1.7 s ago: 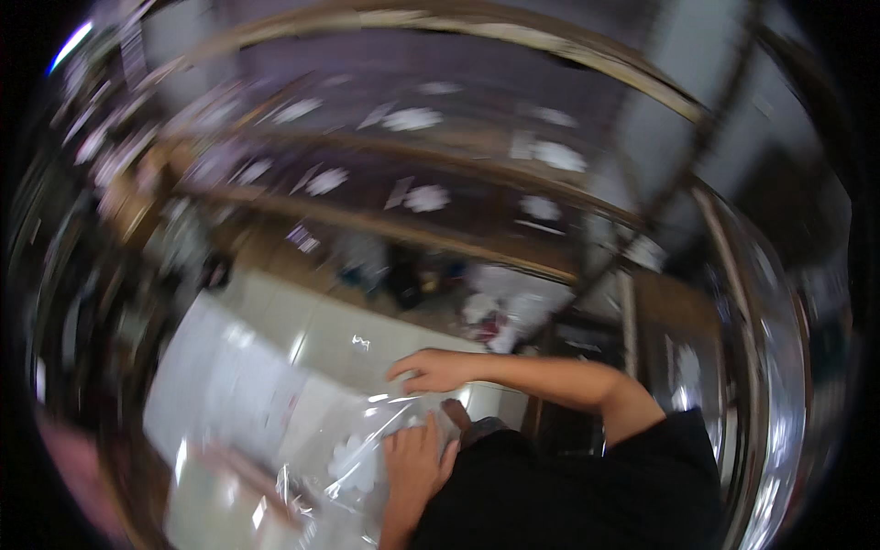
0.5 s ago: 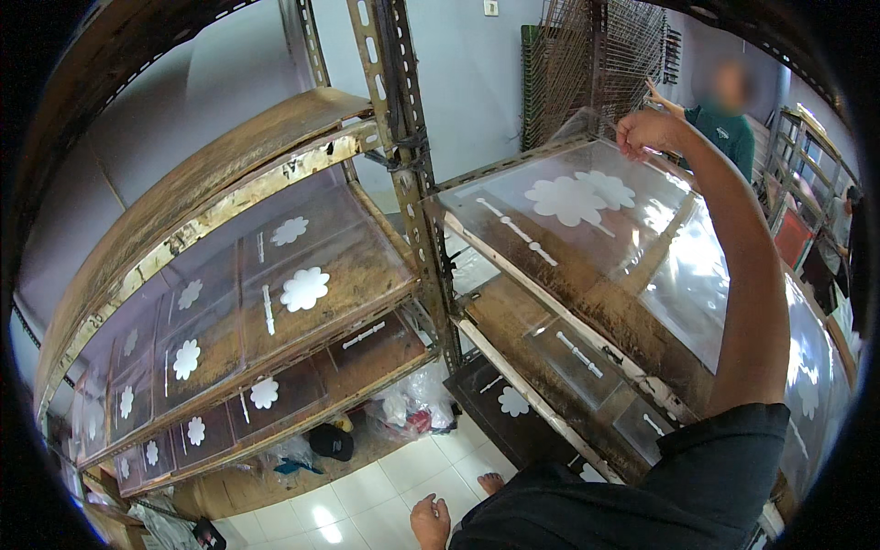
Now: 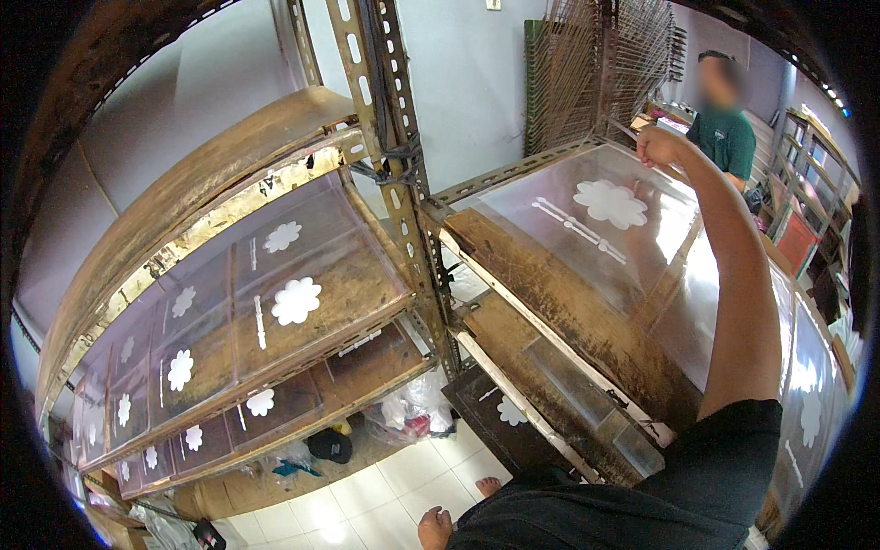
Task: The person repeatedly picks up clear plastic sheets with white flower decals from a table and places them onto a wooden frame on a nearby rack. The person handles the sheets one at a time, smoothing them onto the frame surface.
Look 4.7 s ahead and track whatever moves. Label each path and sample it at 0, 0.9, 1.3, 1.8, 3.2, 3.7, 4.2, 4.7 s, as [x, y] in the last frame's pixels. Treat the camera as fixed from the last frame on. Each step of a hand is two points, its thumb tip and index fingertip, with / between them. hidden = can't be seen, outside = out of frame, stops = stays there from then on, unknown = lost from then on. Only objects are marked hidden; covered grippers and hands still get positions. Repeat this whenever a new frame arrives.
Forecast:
left hand: [445, 511]/[439, 507] [447, 515]/[442, 512] [451, 521]/[444, 517] [447, 540]/[440, 534] outside outside unknown
right hand: [649, 155]/[645, 159] [650, 160]/[648, 158] [647, 148]/[650, 146] [459, 121]/[452, 117] [539, 544]/[536, 538] [535, 540]/[531, 536] [523, 535]/[520, 532] outside

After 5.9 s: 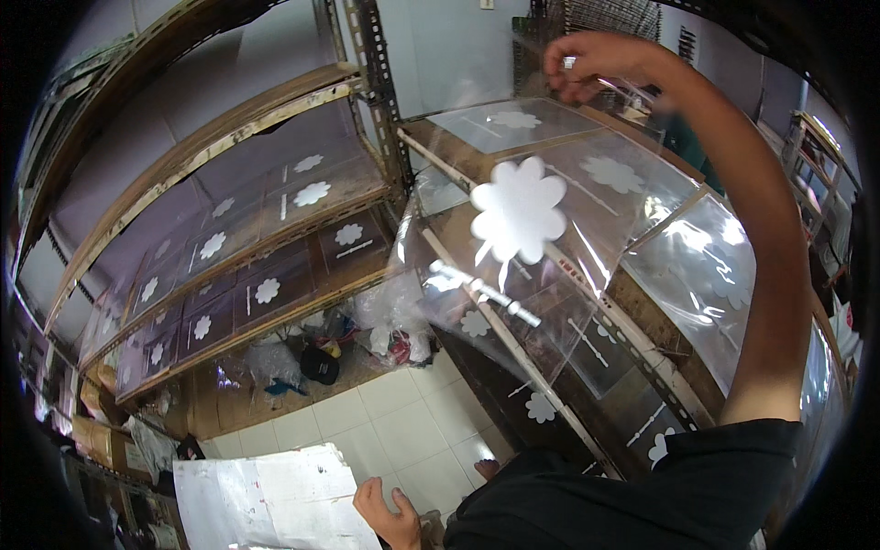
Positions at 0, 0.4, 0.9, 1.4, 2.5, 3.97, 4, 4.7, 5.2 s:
clear plastic sheet with white flower: [512, 220] [589, 200] [594, 195] [594, 192] hidden hidden hidden hidden [613, 192]
left hand: [397, 490]/[377, 480] [435, 460]/[417, 445] [437, 461]/[424, 447] [441, 462]/[429, 447] [461, 515]/[446, 505] outside outside outside outside
right hand: [571, 82]/[553, 77] [640, 147]/[633, 142] [638, 151]/[636, 145] [634, 140]/[634, 143] [431, 149]/[406, 147] [494, 474]/[490, 472] [491, 476]/[488, 474] [433, 549]/[416, 545] [355, 526]/[339, 527]

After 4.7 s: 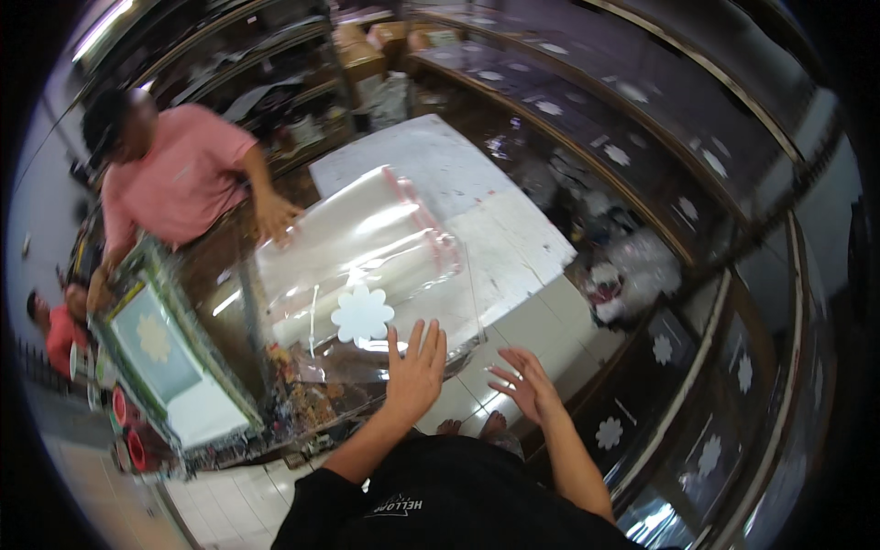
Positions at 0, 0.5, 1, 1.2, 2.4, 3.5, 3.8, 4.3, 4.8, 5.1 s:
clear plastic sheet with white flower: [366, 313] [529, 354] [782, 396] [774, 481] [753, 495] hidden hidden hidden hidden hidden
left hand: [438, 361]/[440, 334] [517, 429]/[530, 388] [507, 388]/[516, 375] [495, 412]/[501, 400] [455, 414]/[453, 407] [477, 410]/[478, 398] [408, 398]/[393, 373] [402, 407]/[384, 375] [402, 404]/[383, 374] [400, 398]/[380, 372]
right hand: [523, 365]/[510, 350] [565, 283]/[551, 269] unknown

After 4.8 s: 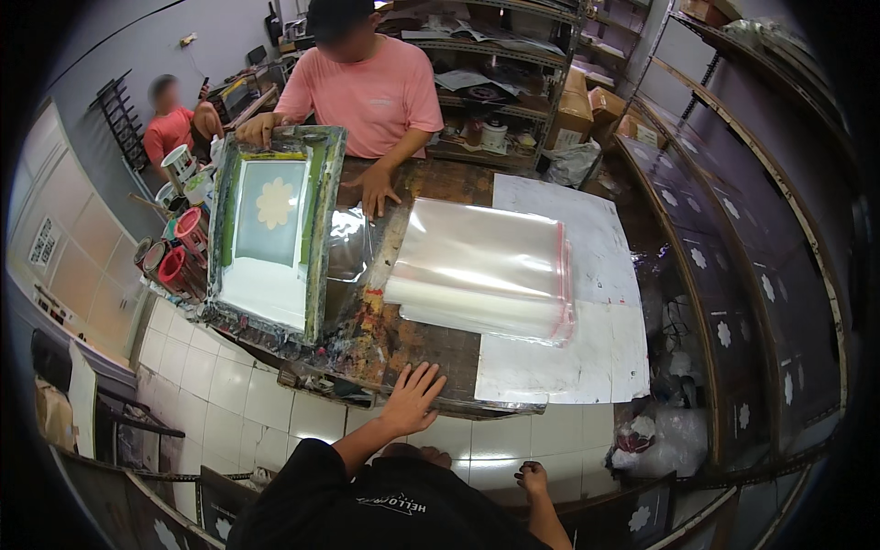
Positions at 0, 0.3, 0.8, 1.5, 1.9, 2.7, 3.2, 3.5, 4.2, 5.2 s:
clear plastic sheet with white flower: hidden hidden [402, 252] [459, 350] [522, 424] hidden hidden hidden hidden hidden
left hand: [436, 412]/[443, 378] [440, 406]/[443, 376] [430, 315]/[438, 277] [484, 437]/[505, 427] [452, 493]/[481, 485] [431, 494]/[441, 493] [423, 487]/[432, 486] [421, 479]/[429, 477] [417, 482]/[425, 481] [417, 478]/[429, 473]
right hand: [523, 465]/[523, 464] [508, 487]/[509, 485] [521, 497]/[519, 497] [536, 402]/[532, 390] [586, 425]/[576, 406] unknown

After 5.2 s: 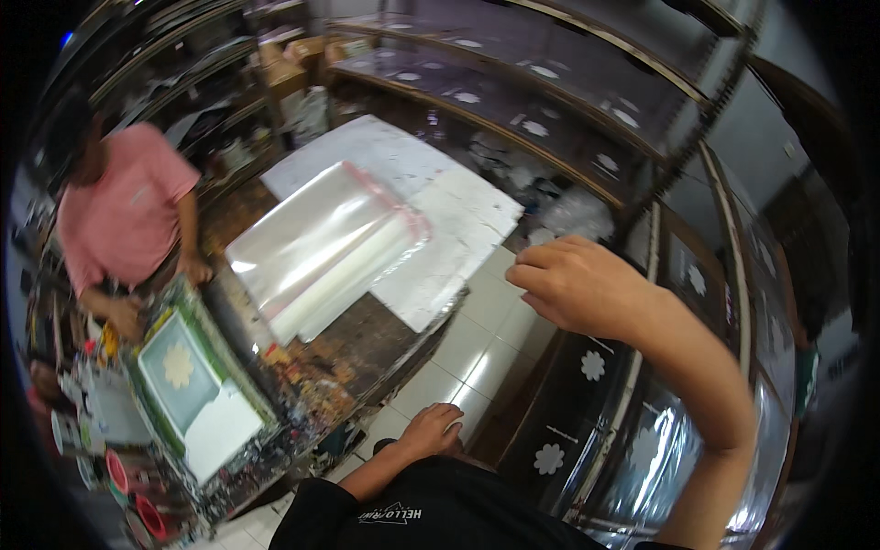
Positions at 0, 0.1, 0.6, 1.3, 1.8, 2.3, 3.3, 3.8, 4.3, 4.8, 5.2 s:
clear plastic sheet with white flower: hidden hidden hidden [224, 318] [288, 311] [406, 364] hidden outside outside stops
left hand: [459, 425]/[461, 413] [438, 419]/[438, 405] [375, 404]/[359, 376] [340, 353]/[316, 317] [345, 326]/[343, 304] [441, 395]/[452, 375] [485, 464]/[490, 449] [394, 476]/[393, 472] stops
right hand: [536, 291]/[532, 280] [478, 273]/[472, 260] [502, 443]/[502, 446] [476, 401]/[476, 404] [484, 412]/[482, 411] [460, 321]/[455, 318] unknown

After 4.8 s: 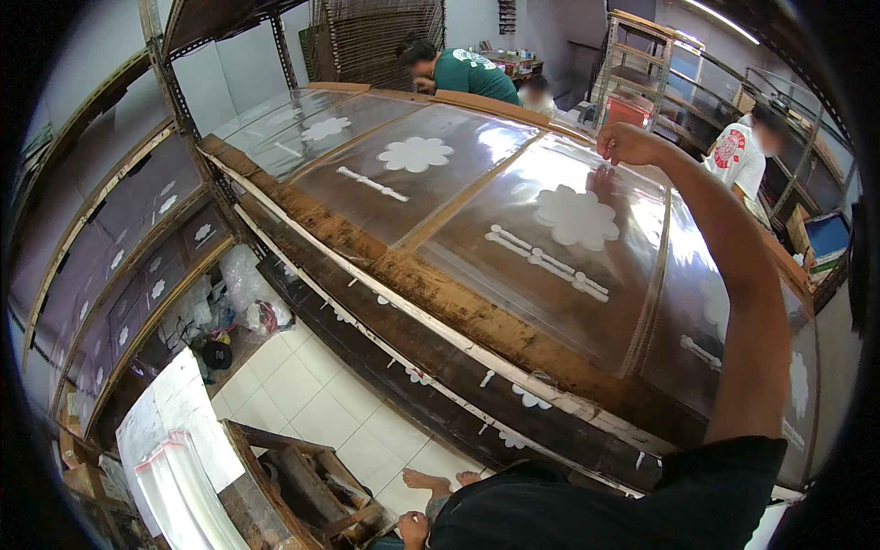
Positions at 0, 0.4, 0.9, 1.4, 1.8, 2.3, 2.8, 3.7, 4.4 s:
clear plastic sheet with white flower: hidden hidden hidden hidden hidden outside [223, 533] [335, 440] [714, 357]
left hand: [422, 513]/[421, 514] [424, 512]/[422, 512] [420, 505]/[419, 506] [368, 480]/[363, 478] [316, 512]/[307, 511] [246, 540]/[213, 542] [249, 498]/[230, 490] [351, 499]/[313, 484] [436, 501]/[426, 488]
right hand: [611, 154]/[605, 157] [616, 154]/[610, 159] [549, 92]/[550, 91] [206, 392]/[197, 406] [201, 435]/[199, 437] [359, 425]/[359, 426] [283, 433]/[287, 436] [371, 441]/[351, 427] [782, 251]/[775, 242]

